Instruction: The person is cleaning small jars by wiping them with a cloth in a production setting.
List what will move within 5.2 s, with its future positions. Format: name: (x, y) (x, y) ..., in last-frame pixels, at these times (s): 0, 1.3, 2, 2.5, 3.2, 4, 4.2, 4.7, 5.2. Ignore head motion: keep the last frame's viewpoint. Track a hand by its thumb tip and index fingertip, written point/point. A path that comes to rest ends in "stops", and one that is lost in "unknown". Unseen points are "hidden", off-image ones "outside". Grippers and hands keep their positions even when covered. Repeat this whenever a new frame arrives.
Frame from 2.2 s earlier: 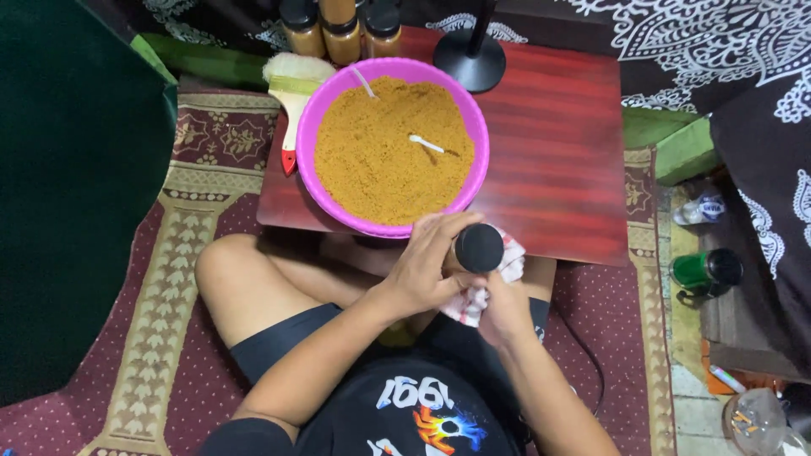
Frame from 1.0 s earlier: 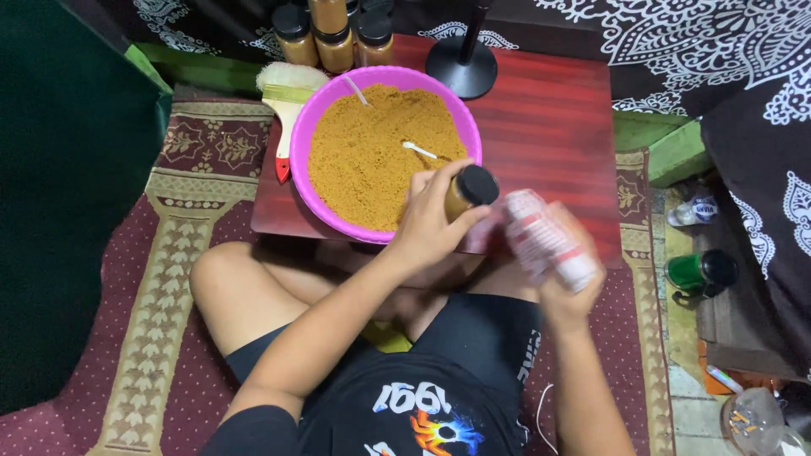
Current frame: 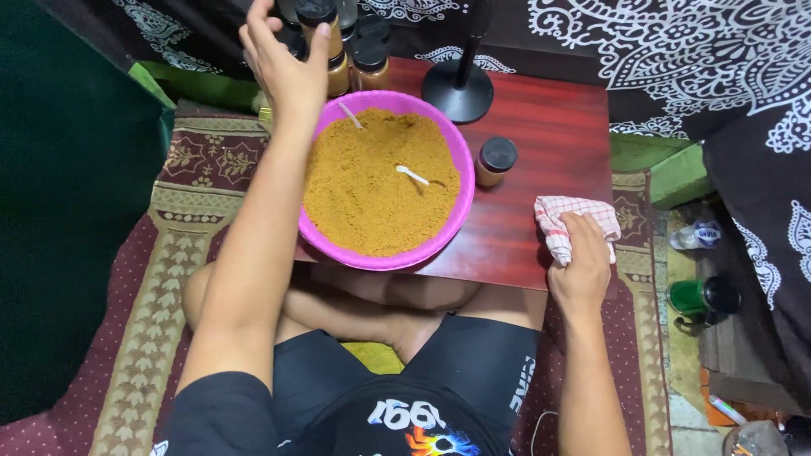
black-lidded jar of yellow powder: (322, 27) (412, 315) (407, 326) (396, 331) (422, 318) (421, 326) (430, 328) (429, 325) (422, 333)
red and white checked cloth: (574, 223) (456, 327) (436, 337) (431, 331) (467, 321) (465, 322) (473, 318) (471, 337) (463, 322)
left hand: (323, 33)/outside (441, 343)/(432, 277) (423, 352)/(414, 299) (411, 352)/(399, 304) (400, 330)/(417, 280) (412, 336)/(426, 283) (441, 349)/(435, 298) (407, 318)/(435, 297) (437, 349)/(432, 307)
right hand: (566, 255)/(564, 216) (446, 323)/(442, 289) (423, 369)/(421, 310) (414, 355)/(405, 308) (452, 300)/(447, 293) (448, 310)/(443, 306) (458, 309)/(451, 298) (447, 324)/(456, 316) (449, 316)/(449, 304)

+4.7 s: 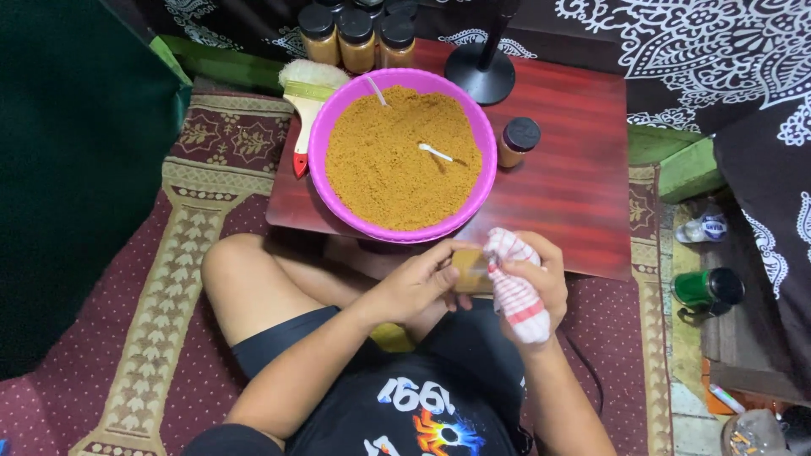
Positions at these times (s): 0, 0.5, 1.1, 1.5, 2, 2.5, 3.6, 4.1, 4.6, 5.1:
black-lidded jar of yellow powder: (478, 270) (476, 273) (461, 243) (448, 246) (434, 245) (444, 255) (428, 247) (439, 248) (426, 237) (441, 250)
red and white checked cloth: (516, 284) (512, 267) (481, 277) (484, 256) (470, 290) (488, 278) (442, 311) (475, 278) (442, 300) (472, 276)
left hand: (453, 266)/(476, 250) (482, 295)/(481, 252) (471, 264)/(461, 202) (451, 250)/(456, 202) (452, 252)/(435, 200) (468, 275)/(445, 215) (404, 236)/(431, 204) (425, 243)/(436, 207) (403, 224)/(410, 184) (430, 234)/(444, 214)
right hand: (492, 272)/(502, 264) (498, 261)/(497, 251) (462, 296)/(485, 246) (466, 256)/(480, 219) (452, 284)/(466, 263) (460, 274)/(480, 254) (429, 326)/(426, 290) (485, 292)/(463, 248) (447, 332)/(434, 277) (485, 297)/(462, 249)

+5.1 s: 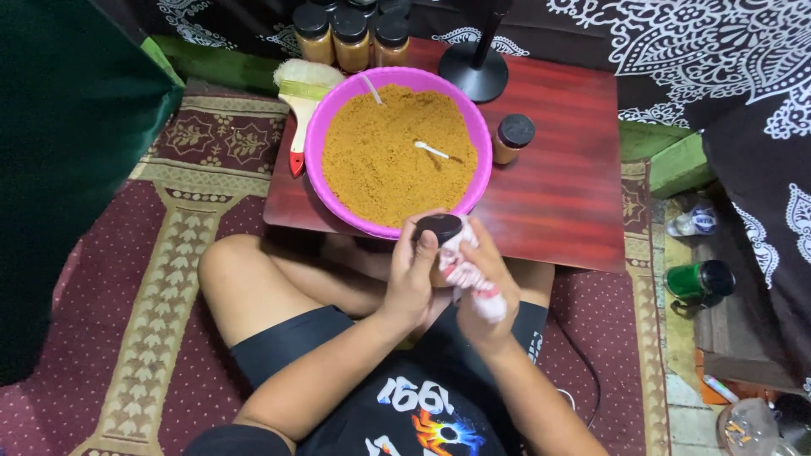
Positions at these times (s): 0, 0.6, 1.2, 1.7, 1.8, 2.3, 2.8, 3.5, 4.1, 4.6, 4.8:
black-lidded jar of yellow powder: (438, 246) (434, 225) (438, 232) (433, 236) (449, 254) (424, 229) (430, 243) (426, 251) (418, 237) (438, 249) (417, 224)
red and white checked cloth: (470, 271) (454, 287) (456, 285) (460, 293) (484, 272) (445, 294) (463, 285) (460, 293) (441, 304) (483, 272) (448, 294)
left hand: (427, 230)/(441, 210) (422, 223)/(432, 187) (412, 221)/(431, 186) (432, 238)/(434, 192) (449, 251)/(459, 208) (394, 214)/(419, 186) (427, 246)/(424, 200) (431, 264)/(427, 220) (411, 235)/(411, 188) (449, 257)/(451, 203) (398, 229)/(401, 173)
right hand: (485, 291)/(460, 244) (460, 306)/(441, 265) (469, 303)/(456, 247) (466, 297)/(456, 258) (474, 269)/(476, 239) (446, 318)/(435, 267) (470, 291)/(457, 249) (460, 291)/(462, 244) (428, 308)/(435, 273) (466, 273)/(467, 235) (456, 320)/(434, 262)

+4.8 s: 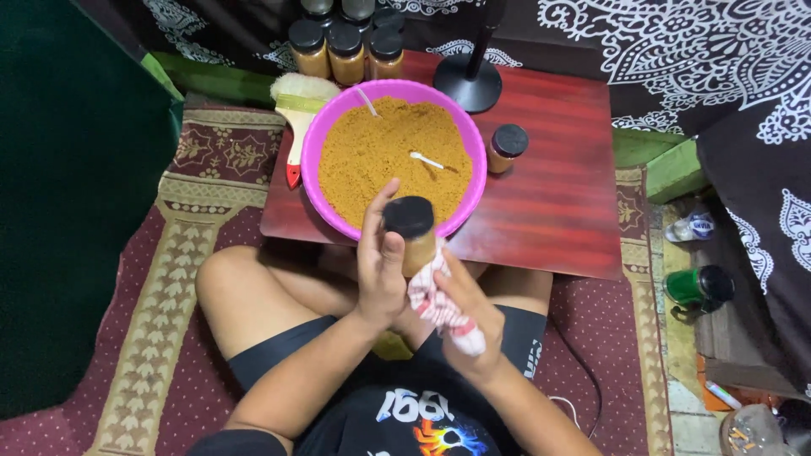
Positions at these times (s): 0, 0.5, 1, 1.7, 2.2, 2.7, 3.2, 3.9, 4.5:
black-lidded jar of yellow powder: (412, 232) (438, 248) (438, 231) (447, 233) (451, 251) (467, 253) (451, 250) (447, 241) (439, 243)
red and white checked cloth: (444, 300) (475, 270) (453, 293) (468, 289) (496, 273) (520, 249) (506, 280) (504, 264) (485, 274)
left hand: (393, 237)/(395, 182) (412, 245)/(439, 208) (425, 234)/(429, 188) (439, 235)/(432, 178) (446, 253)/(454, 209) (481, 277)/(459, 220) (457, 259)/(444, 225) (437, 228)/(444, 216) (419, 216)/(441, 224)
right hand: (452, 326)/(430, 269) (484, 289)/(467, 234) (438, 294)/(448, 273) (448, 282)/(468, 264) (477, 262)/(479, 249) (504, 242)/(498, 231) (493, 274)/(488, 260) (487, 241)/(486, 235) (474, 263)/(481, 251)

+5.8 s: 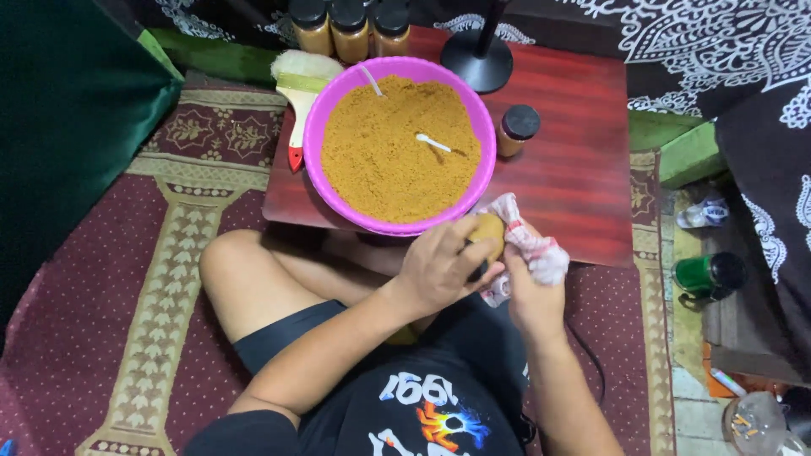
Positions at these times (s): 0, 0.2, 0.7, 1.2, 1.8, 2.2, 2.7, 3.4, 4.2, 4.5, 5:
black-lidded jar of yellow powder: (480, 244) (477, 248) (476, 249) (474, 249) (473, 236) (467, 235) (475, 234) (474, 232) (451, 219) (441, 217) (438, 227)
red and white checked cloth: (522, 247) (527, 249) (523, 255) (526, 254) (501, 258) (487, 267) (522, 242) (515, 257) (467, 260) (460, 269) (451, 293)
left hand: (505, 264)/(499, 238) (501, 265)/(494, 239) (498, 269)/(491, 237) (493, 271)/(485, 236) (476, 229)/(475, 216) (448, 212)/(476, 225) (482, 244)/(482, 204) (477, 243)/(479, 201) (447, 214)/(444, 179) (445, 215)/(441, 177) (426, 227)/(429, 185)
right hand: (507, 246)/(510, 226) (499, 249)/(508, 229) (493, 254)/(503, 233) (494, 252)/(508, 224) (480, 265)/(483, 237) (472, 287)/(456, 256) (500, 236)/(494, 226) (484, 244)/(492, 229) (445, 271)/(454, 228) (444, 270)/(445, 220) (439, 288)/(455, 246)

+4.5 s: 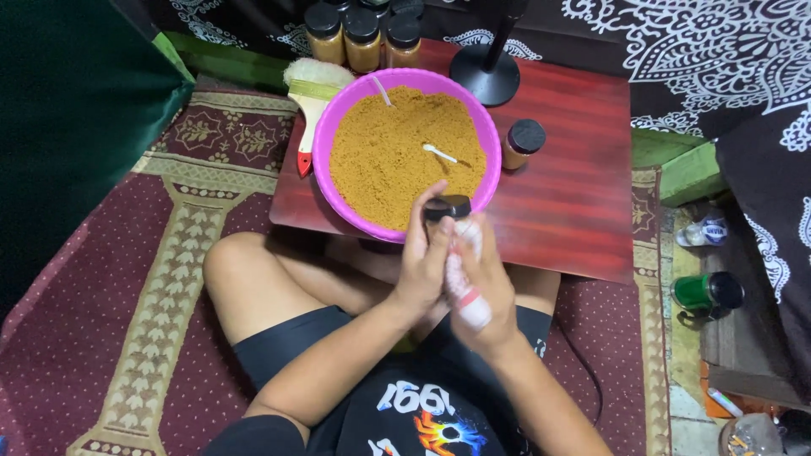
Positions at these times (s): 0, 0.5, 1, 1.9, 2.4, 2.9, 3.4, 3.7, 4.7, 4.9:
black-lidded jar of yellow powder: (447, 223) (444, 233) (459, 255) (460, 255) (437, 248) (449, 249) (447, 238) (440, 237) (507, 245) (529, 200)
red and white checked cloth: (465, 275) (454, 299) (501, 265) (495, 280) (469, 298) (484, 280) (475, 276) (479, 274) (553, 272) (615, 240)
left hand: (452, 221)/(448, 184) (433, 232)/(437, 192) (490, 292)/(459, 213) (453, 265)/(456, 218) (448, 252)/(435, 211) (422, 243)/(454, 210) (422, 224)/(459, 210) (451, 236)/(449, 203) (521, 272)/(531, 210) (540, 225)/(550, 170)
right hand: (449, 275)/(452, 226) (442, 293)/(460, 253) (458, 259)/(505, 215) (469, 282)/(509, 240) (443, 295)/(463, 256) (466, 266)/(464, 227) (465, 272)/(466, 241) (468, 258)/(464, 244) (549, 257)/(557, 239) (617, 232)/(634, 218)

